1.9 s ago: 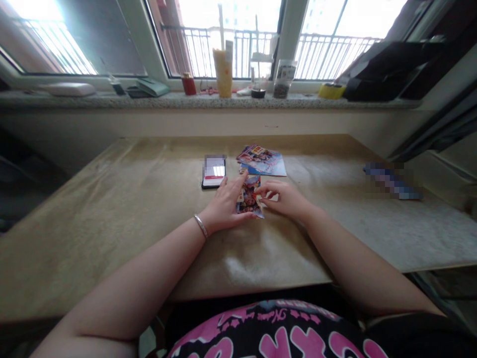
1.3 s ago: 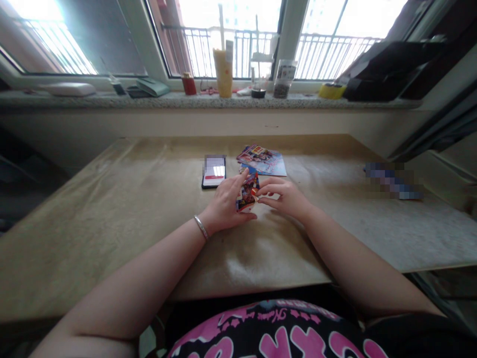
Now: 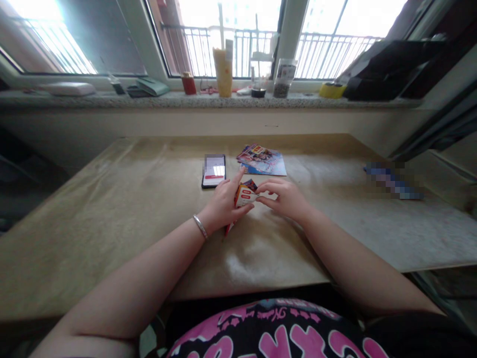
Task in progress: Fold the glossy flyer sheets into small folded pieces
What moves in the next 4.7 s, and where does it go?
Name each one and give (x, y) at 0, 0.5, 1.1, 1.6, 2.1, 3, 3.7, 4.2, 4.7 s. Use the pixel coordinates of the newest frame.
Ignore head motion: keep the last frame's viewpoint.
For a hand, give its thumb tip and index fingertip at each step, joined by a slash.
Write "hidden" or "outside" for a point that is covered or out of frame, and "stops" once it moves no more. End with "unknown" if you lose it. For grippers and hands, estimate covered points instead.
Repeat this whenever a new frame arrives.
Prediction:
colorful glossy flyer sheet: (245, 196) (247, 193) (246, 187) (244, 191) (241, 199) (247, 202) (250, 202) stops
left hand: (252, 205)/(245, 166) (248, 208)/(247, 167) (249, 200)/(241, 163) (247, 197)/(243, 166) (247, 189)/(241, 193) (244, 188)/(244, 187) (243, 187)/(242, 187) (242, 187)/(241, 187) (244, 191)/(244, 193)
right hand: (257, 200)/(256, 197) (261, 192)/(260, 194) (258, 190)/(259, 191) (255, 194)/(255, 195) (256, 194)/(256, 195) (258, 190)/(254, 190) (260, 188)/(256, 187) (259, 187)/(257, 186) (257, 190)/(256, 190)

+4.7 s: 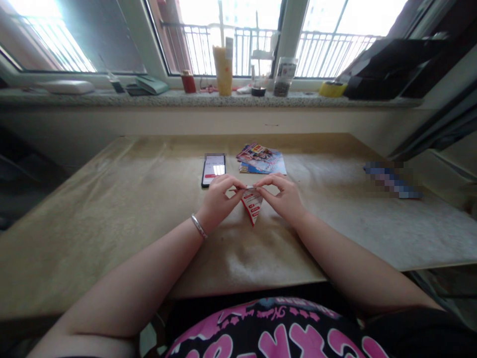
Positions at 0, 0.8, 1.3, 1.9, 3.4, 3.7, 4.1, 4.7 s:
colorful glossy flyer sheet: (252, 203) (253, 205) (253, 205) (254, 206) (256, 205) (255, 204) (254, 202) (252, 193)

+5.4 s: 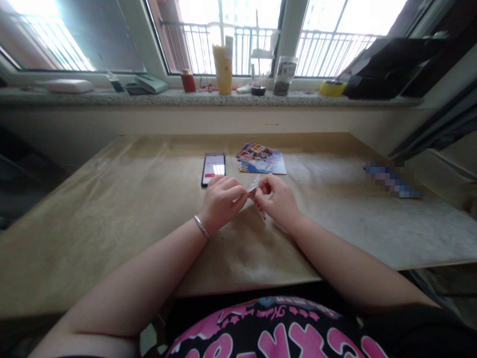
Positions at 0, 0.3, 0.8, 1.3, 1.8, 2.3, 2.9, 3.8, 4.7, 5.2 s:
colorful glossy flyer sheet: (252, 193) (252, 187) (251, 185) (250, 180) (248, 180) (248, 181) (251, 191) stops
left hand: (249, 192)/(243, 198) (250, 192)/(245, 192) (245, 191)/(245, 192) (230, 179)/(235, 177) (233, 184)/(238, 178) (242, 195)/(250, 184) (250, 202)/(245, 193) (238, 198)/(233, 202) (248, 212)/(255, 209) (250, 214)/(261, 210)
right hand: (259, 191)/(262, 193) (259, 189)/(262, 192) (259, 188)/(257, 191) (264, 185)/(264, 188) (257, 196)/(256, 196) (260, 190)/(258, 183) (263, 198)/(262, 200) (268, 206)/(267, 210) (262, 199)/(261, 198) (263, 192)/(260, 192)

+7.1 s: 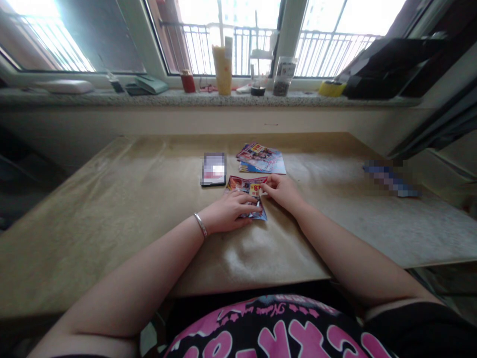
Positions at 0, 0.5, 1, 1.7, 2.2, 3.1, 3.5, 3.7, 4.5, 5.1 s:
colorful glossy flyer sheet: (250, 192) (250, 192) (250, 196) (247, 199) (247, 199) (243, 193) (239, 192) (239, 196) (241, 190) (239, 186)
left hand: (252, 220)/(262, 213) (251, 220)/(261, 210) (247, 215)/(257, 191) (252, 216)/(249, 170) (248, 217)/(250, 170) (249, 208)/(243, 164) (245, 195)/(243, 167) (239, 185)/(246, 175) (251, 197)/(251, 181) (246, 190)/(249, 176)
right hand: (260, 186)/(265, 189) (258, 193)/(262, 195) (257, 192)/(262, 194) (255, 194)/(255, 195) (254, 194)/(255, 194) (260, 188)/(256, 191) (257, 192)/(253, 194) stops

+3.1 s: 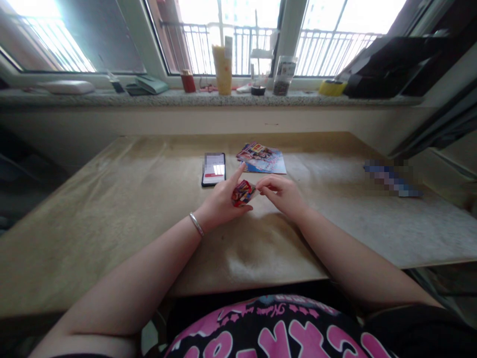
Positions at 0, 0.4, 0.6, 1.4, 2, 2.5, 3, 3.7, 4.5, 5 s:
left hand: (249, 208)/(243, 163) (246, 194)/(244, 166) (239, 185)/(246, 174) (252, 197)/(251, 181) (246, 189)/(249, 176) (246, 188)/(247, 183) (249, 190)/(247, 190) (248, 190)/(247, 190) (243, 185)/(242, 188) (243, 187)/(244, 189)
right hand: (261, 188)/(256, 191) (257, 192)/(253, 194) (257, 191)/(254, 195) (254, 191)/(254, 194) (254, 191)/(251, 193) (253, 191)/(254, 193) (250, 193)/(248, 192) (251, 193)/(248, 189) (256, 187)/(253, 188) (251, 190)/(253, 190)

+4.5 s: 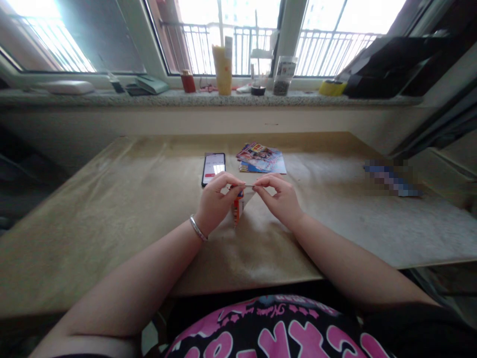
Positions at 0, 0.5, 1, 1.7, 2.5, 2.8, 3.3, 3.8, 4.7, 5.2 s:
colorful glossy flyer sheet: (241, 201) (241, 201) (241, 204) (242, 203) (244, 202) (245, 199) (253, 200) (253, 204) stops
left hand: (243, 185)/(242, 188) (244, 187)/(244, 189) (244, 189)/(245, 190) (242, 184)/(241, 184) (244, 185)/(242, 186) (242, 183)/(239, 182) (242, 188)/(241, 188) (243, 191)/(242, 194) stops
right hand: (256, 187)/(253, 188) (251, 190)/(253, 190) (247, 192)/(250, 193) (251, 188)/(252, 187) (249, 191)/(251, 191) (254, 185)/(253, 188) (258, 183)/(256, 185) (255, 188)/(255, 190) stops

